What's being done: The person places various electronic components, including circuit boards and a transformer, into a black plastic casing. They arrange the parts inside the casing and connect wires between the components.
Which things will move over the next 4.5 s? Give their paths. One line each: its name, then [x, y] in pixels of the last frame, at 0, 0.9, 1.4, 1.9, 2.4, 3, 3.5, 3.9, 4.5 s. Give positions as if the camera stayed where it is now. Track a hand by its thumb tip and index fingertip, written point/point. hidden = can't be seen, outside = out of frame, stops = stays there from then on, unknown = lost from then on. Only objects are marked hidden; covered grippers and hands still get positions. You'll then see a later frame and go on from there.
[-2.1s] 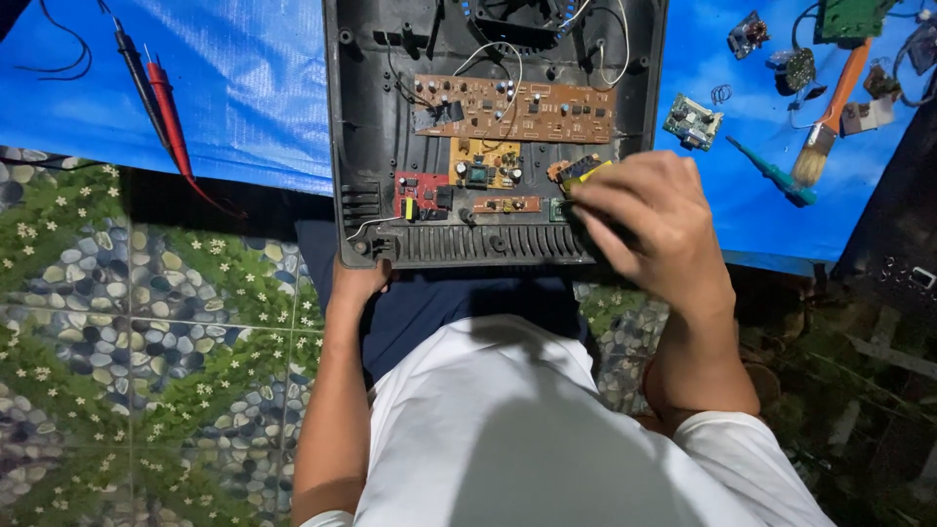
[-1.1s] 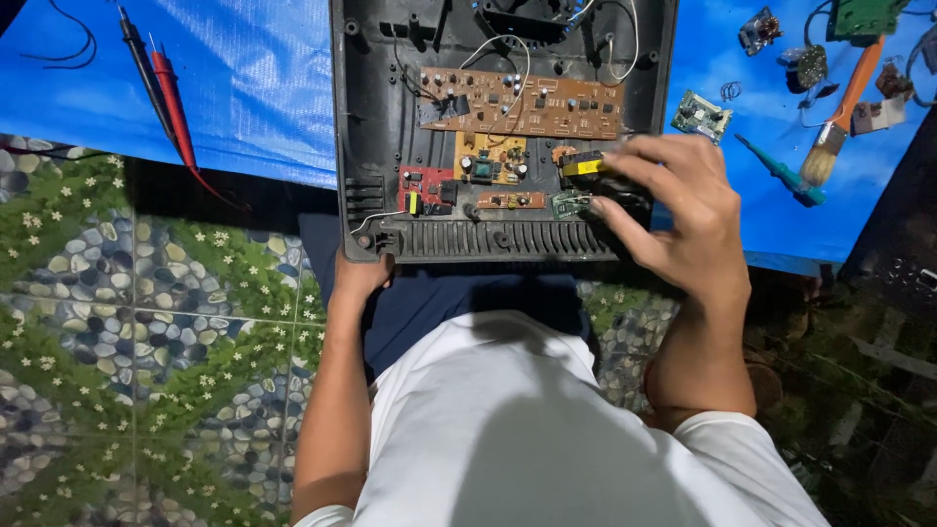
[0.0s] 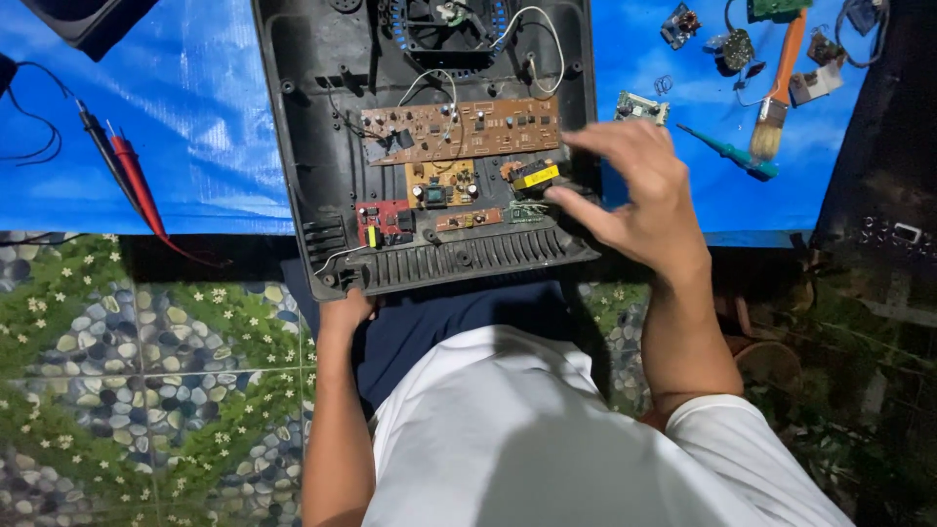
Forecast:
small blue circuit board with coil: [679, 26] [679, 26] [679, 26] [679, 26] [679, 26] [679, 26] [679, 26] [687, 16] outside
left hand: [356, 270]/[376, 287] [369, 284]/[372, 311] [376, 275]/[369, 293] [375, 275]/[377, 285] [370, 272]/[377, 280] [375, 269]/[373, 294] [367, 274]/[368, 294] [374, 279]/[371, 310] [371, 263]/[375, 264]
right hand: [552, 187]/[563, 141] [673, 108]/[689, 80] [774, 83]/[807, 43] [776, 73]/[791, 53] [834, 57]/[846, 36] [901, 65]/[928, 30] [724, 52]/[752, 8] [691, 28]/outside outside

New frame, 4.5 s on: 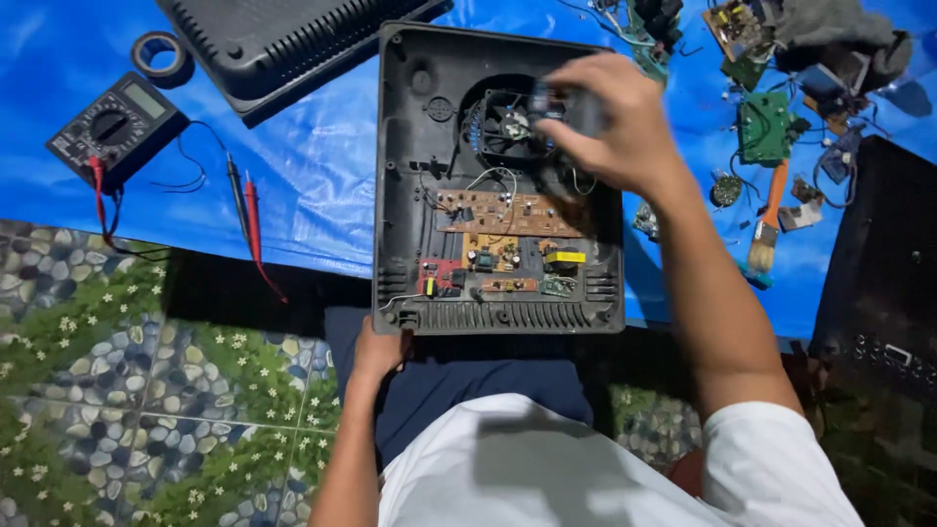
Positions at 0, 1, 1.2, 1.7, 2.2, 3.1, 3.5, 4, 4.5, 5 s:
small blue circuit board with coil: [546, 105] [417, 71] [420, 75] [419, 76] [422, 74] [408, 86] stops
left hand: [403, 334]/[405, 336] [397, 317]/[399, 330] [399, 315]/[396, 332] [396, 316]/[399, 330] [398, 319]/[396, 336] [391, 354]/[384, 364] [390, 357]/[387, 364] [393, 358]/[390, 365] [390, 357]/[382, 374] [394, 346]/[389, 368]
right hand: [543, 123]/[553, 80] [415, 92]/[410, 56] [424, 92]/[414, 58] [418, 93]/[410, 58] [424, 91]/[412, 53] [699, 205]/[716, 183] [717, 190]/[731, 180] [763, 189]/[745, 177] [764, 219]/[768, 210] [802, 227]/[827, 203]

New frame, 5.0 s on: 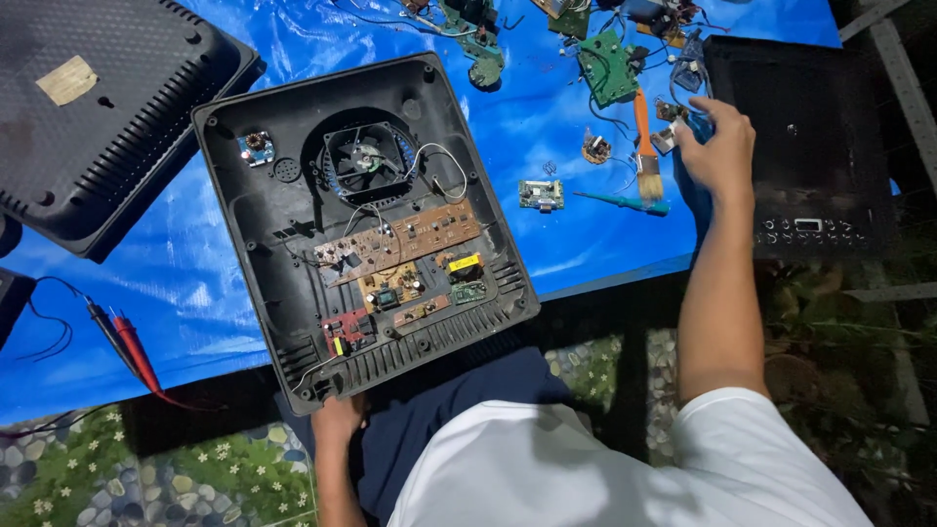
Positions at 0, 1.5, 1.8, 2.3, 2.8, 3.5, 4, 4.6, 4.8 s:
small brown rectangular circuit board: [669, 110] [651, 114] [631, 114] [502, 124] [381, 157] [238, 196] [228, 173] [243, 99] [234, 107]
left hand: [356, 391]/[360, 413] [359, 392]/[364, 410] [359, 391]/[363, 409] [345, 382]/[349, 381] [331, 377]/[338, 383] [326, 372]/[334, 382] [328, 369]/[335, 381] [323, 376]/[331, 385] [322, 375]/[331, 390]
right hand: [682, 132]/[695, 101] [667, 94]/[640, 88] [628, 95]/[614, 72] [510, 126]/[489, 101] [245, 156]/[188, 157] [262, 201]/[208, 188] [219, 178]/[207, 183] [247, 103]/[228, 101] [240, 111]/[215, 103]

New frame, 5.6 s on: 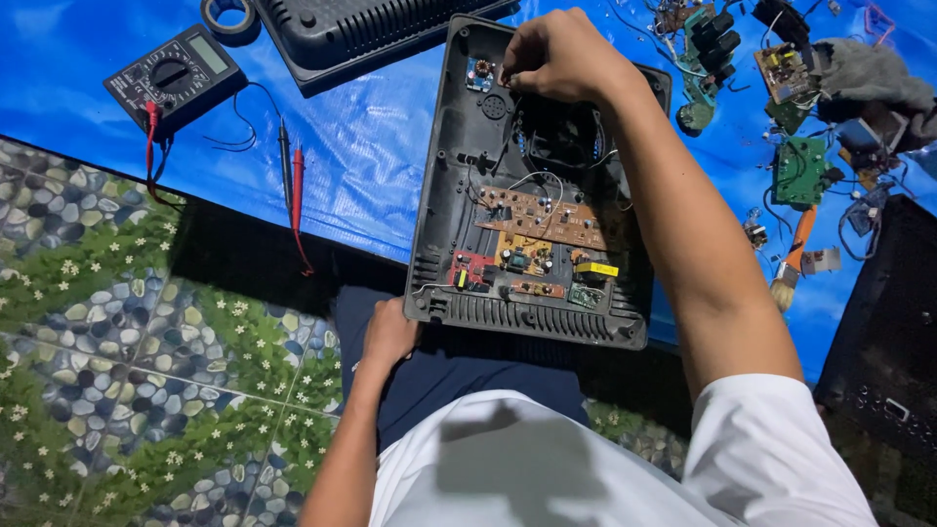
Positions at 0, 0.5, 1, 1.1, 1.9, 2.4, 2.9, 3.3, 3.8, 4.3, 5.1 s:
small brown rectangular circuit board: [504, 76] [502, 77] [484, 98] [473, 113] [490, 138] stops
round green circuit board: [694, 117] [694, 117] [694, 117] [694, 117] [694, 117] [694, 117] [694, 117] [694, 117] [694, 117] [694, 117] [713, 140]
left hand: [412, 313]/[413, 316] [416, 310]/[414, 327] [414, 312]/[412, 325] [413, 313]/[411, 324] [418, 318]/[413, 327] [421, 332]/[423, 357] [405, 353]/[395, 368] [405, 356]/[393, 372] [407, 360]/[393, 376] [407, 354]/[394, 371] [412, 352]/[400, 375]
right hand: [520, 80]/[513, 65] [518, 81]/[513, 67] [505, 87]/[487, 77] [494, 111]/[480, 103] [656, 96]/[661, 65] [757, 252]/[764, 237] [755, 272]/[763, 259] [768, 249]/[795, 225] [747, 237]/[751, 225] [696, 160]/[722, 109] [736, 137]/[718, 127]

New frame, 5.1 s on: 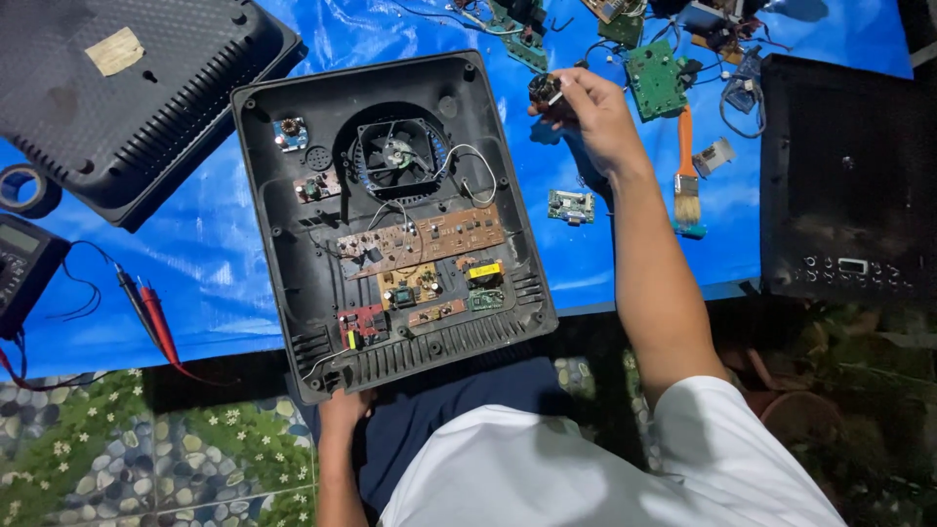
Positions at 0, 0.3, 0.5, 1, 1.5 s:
round green circuit board: [546, 92] [547, 98] [548, 113] [453, 322] [398, 403]
left hand: [368, 389]/[366, 414] [363, 383]/[367, 400] [364, 395]/[355, 398] [366, 423]/[343, 402] [359, 413]/[381, 401]
right hand: [563, 83]/[546, 76] [567, 86]/[545, 81] [563, 114]/[543, 94] [469, 331]/[457, 303] [431, 407]/[407, 357]

